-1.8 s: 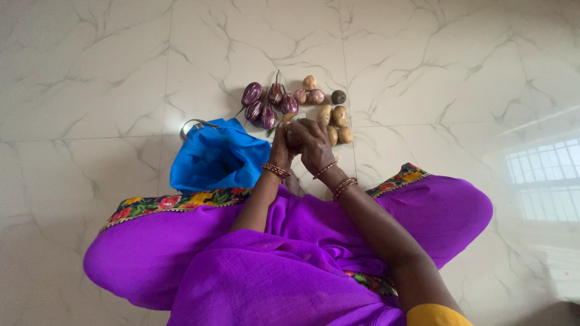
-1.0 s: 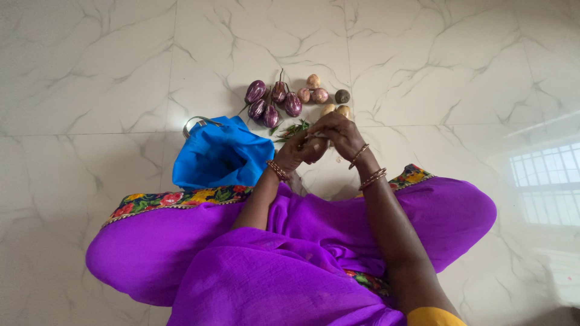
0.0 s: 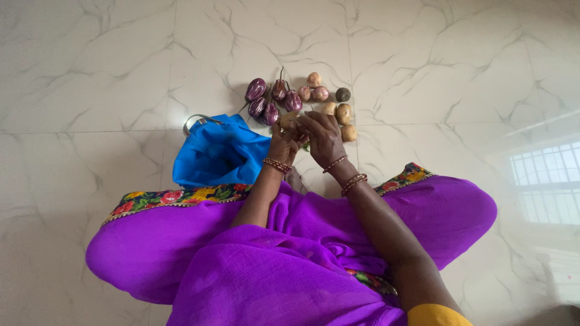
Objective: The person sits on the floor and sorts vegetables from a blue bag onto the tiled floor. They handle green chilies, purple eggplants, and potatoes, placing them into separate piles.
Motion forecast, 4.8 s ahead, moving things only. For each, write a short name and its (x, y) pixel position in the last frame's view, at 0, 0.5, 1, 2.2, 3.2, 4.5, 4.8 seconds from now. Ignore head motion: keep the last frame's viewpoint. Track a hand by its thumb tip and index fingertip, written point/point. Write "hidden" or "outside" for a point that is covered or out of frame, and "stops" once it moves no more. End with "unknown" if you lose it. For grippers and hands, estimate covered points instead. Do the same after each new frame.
large brown potato: (290, 122) (301, 122) (299, 120) (293, 128) (304, 141) (296, 127) (301, 137)
small gray wiping cloth: (318, 120) (320, 116) (318, 121) (303, 128) hidden (305, 128) (311, 126)
left hand: (290, 125)/(288, 116) (302, 132)/(290, 112) (309, 133)/(287, 111) (286, 127)/(291, 117) (307, 140)/(308, 126) (300, 132)/(293, 117) (307, 140)/(299, 119)
right hand: (311, 130)/(302, 117) (321, 123)/(319, 106) (319, 129)/(319, 112) (312, 135)/(304, 124) (308, 136)/(303, 129) (315, 131)/(305, 118) (307, 139)/(298, 127)

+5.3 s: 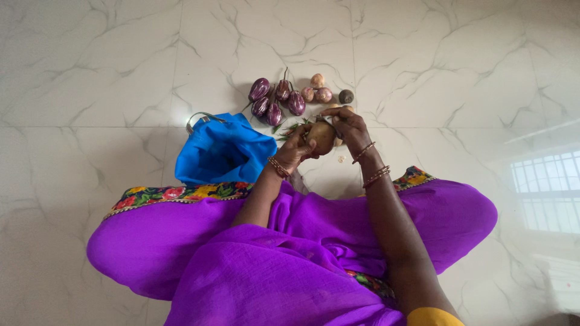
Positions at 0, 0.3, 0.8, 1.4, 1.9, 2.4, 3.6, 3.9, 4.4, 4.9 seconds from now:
large brown potato: (321, 137) (314, 128) (301, 127) (301, 126) (304, 128) (312, 119) (360, 116) (372, 124) (371, 126) hidden
small gray wiping cloth: (325, 120) (324, 115) (302, 120) (311, 120) (303, 120) (323, 115) (366, 110) (377, 116) (378, 118) (364, 109)
left hand: (314, 140)/(315, 127) (301, 128)/(308, 116) (295, 123)/(308, 126) (283, 116)/(312, 129) (290, 117)/(312, 129) (299, 122)/(316, 135) (310, 138)/(305, 126) (303, 138)/(298, 129) (286, 133)/(282, 131) (235, 162)/(235, 152)
right hand: (334, 120)/(323, 115) (330, 118)/(323, 108) (314, 130)/(306, 114) (318, 122)/(312, 108) (314, 136)/(306, 114) (305, 131)/(318, 104) (354, 112)/(365, 108) (372, 117)/(378, 112) (371, 121)/(379, 112) (360, 114)/(362, 106)

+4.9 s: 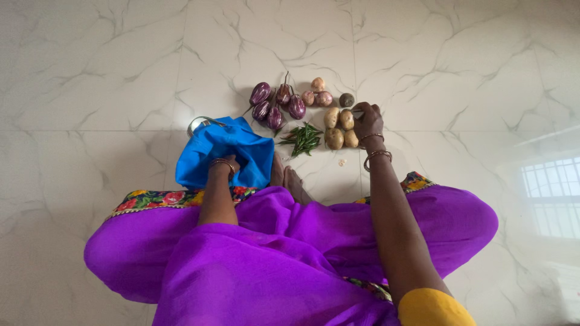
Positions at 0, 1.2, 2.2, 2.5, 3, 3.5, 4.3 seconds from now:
blue cloth bag: (223, 155) (227, 155) (224, 154) (224, 143) (234, 146) (231, 148) (230, 149)
small gray wiping cloth: (358, 112) (337, 120) (334, 121) (338, 124) (337, 126) (337, 125) (340, 120)
left hand: (236, 166)/(236, 156) (241, 150)/(233, 135) (237, 140)/(237, 133) (235, 130)/(234, 124) (236, 161)/(234, 158) (232, 168)/(228, 165) (247, 156)/(250, 154)
right hand: (354, 117)/(356, 110) (338, 123)/(335, 115) (336, 125)/(332, 118) (340, 125)/(335, 118) (337, 128)/(335, 122) (337, 126)/(334, 119) (334, 126)/(338, 115)

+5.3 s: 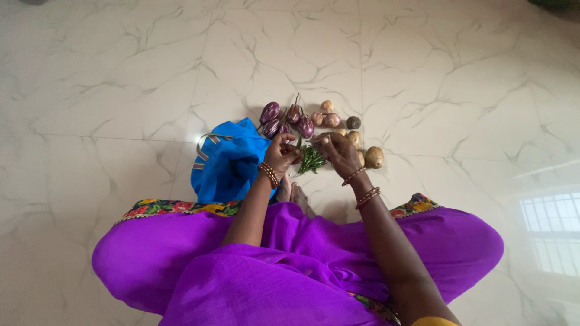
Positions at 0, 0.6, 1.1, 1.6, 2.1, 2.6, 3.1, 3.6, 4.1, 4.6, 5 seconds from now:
small gray wiping cloth: (317, 142) (306, 154) (306, 154) (306, 154) (307, 155) (310, 154) (310, 154) (310, 153) (305, 154) (306, 153) (312, 151)
left hand: (300, 151)/(295, 140) (304, 156)/(304, 146) (303, 155)/(302, 145) (303, 155)/(302, 143) (303, 158)/(303, 144) (305, 159)/(306, 147) (305, 160)/(306, 149) (304, 160)/(304, 149) (303, 154)/(302, 145) (303, 158)/(303, 144) (306, 161)/(306, 148)
right hand: (323, 140)/(317, 139) (305, 161)/(304, 152) (310, 158)/(305, 149) (308, 158)/(304, 148) (309, 158)/(306, 150) (312, 158)/(308, 149) (311, 155)/(309, 147) (311, 156)/(308, 146) (305, 158)/(304, 151) (308, 158)/(305, 149) (311, 153)/(310, 143)

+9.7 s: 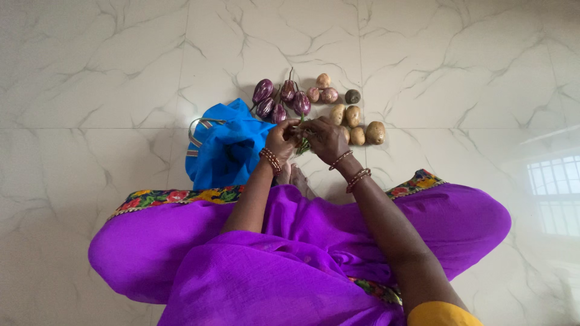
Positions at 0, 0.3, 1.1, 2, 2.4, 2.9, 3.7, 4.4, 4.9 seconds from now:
small gray wiping cloth: (304, 132) (309, 129) (311, 126) (301, 131) (313, 122) stops
right hand: (305, 134)/(303, 127) (308, 133)/(305, 123) (309, 129)/(307, 120) (302, 135)/(299, 127) (312, 126)/(310, 116) (306, 130)/(305, 121) (309, 127)/(308, 119) stops

